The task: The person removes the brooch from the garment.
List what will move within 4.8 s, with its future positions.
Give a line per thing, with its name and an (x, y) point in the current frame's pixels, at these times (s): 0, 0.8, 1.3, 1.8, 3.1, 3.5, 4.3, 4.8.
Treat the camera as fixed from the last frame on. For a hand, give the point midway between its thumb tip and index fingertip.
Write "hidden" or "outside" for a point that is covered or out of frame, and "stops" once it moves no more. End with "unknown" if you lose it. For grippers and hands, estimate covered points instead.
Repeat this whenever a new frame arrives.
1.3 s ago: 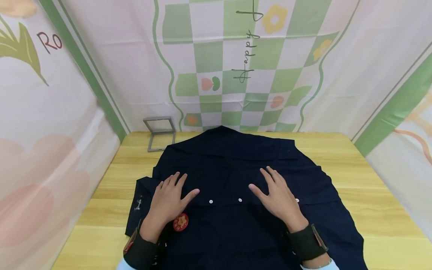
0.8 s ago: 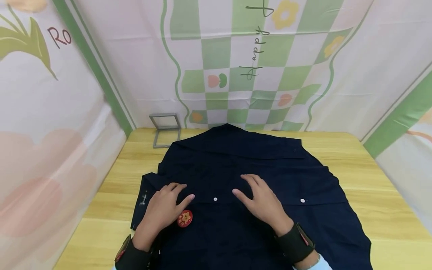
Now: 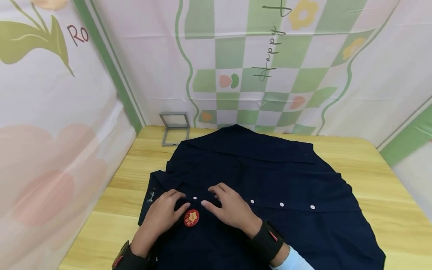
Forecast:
left hand: (194, 203) (195, 207) (196, 214) (196, 217) (194, 219) (193, 218) stops
right hand: (212, 197) (198, 204) (199, 214) (199, 217) (198, 223) stops

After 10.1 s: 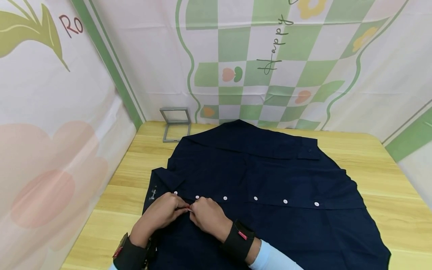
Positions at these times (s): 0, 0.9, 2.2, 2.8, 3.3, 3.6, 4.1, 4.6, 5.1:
round red badge brooch: (189, 208) (189, 209) (190, 216) (190, 218) (191, 218) (191, 218) (192, 217) stops

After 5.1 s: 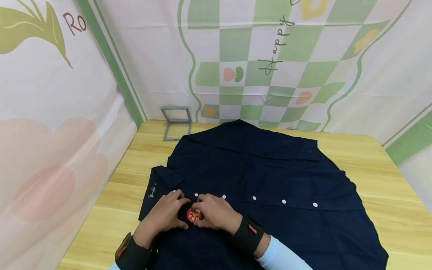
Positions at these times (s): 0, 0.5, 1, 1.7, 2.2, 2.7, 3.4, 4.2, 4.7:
round red badge brooch: (194, 214) (196, 217) (197, 217) (197, 210) (209, 196) (237, 177) (249, 173) stops
left hand: (196, 216) (196, 217) (195, 218) (196, 218) (196, 218) (197, 218) (229, 190) (246, 170) (248, 175)
right hand: (200, 220) (202, 222) (202, 222) (202, 214) (215, 199) (243, 179) (255, 174) (256, 176) (255, 177)

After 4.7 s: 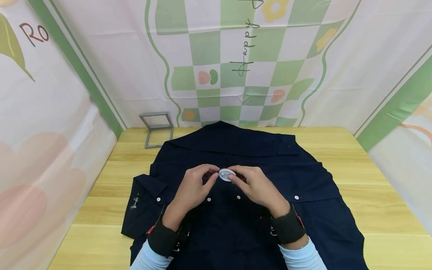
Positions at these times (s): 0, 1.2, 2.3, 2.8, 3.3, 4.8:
round red badge brooch: (227, 175) (218, 165) (221, 166) (226, 164) (222, 167) (222, 167)
left hand: (226, 174) (217, 166) (220, 166) stops
right hand: (234, 176) (240, 164) (238, 169) (242, 168) (238, 169) (228, 168)

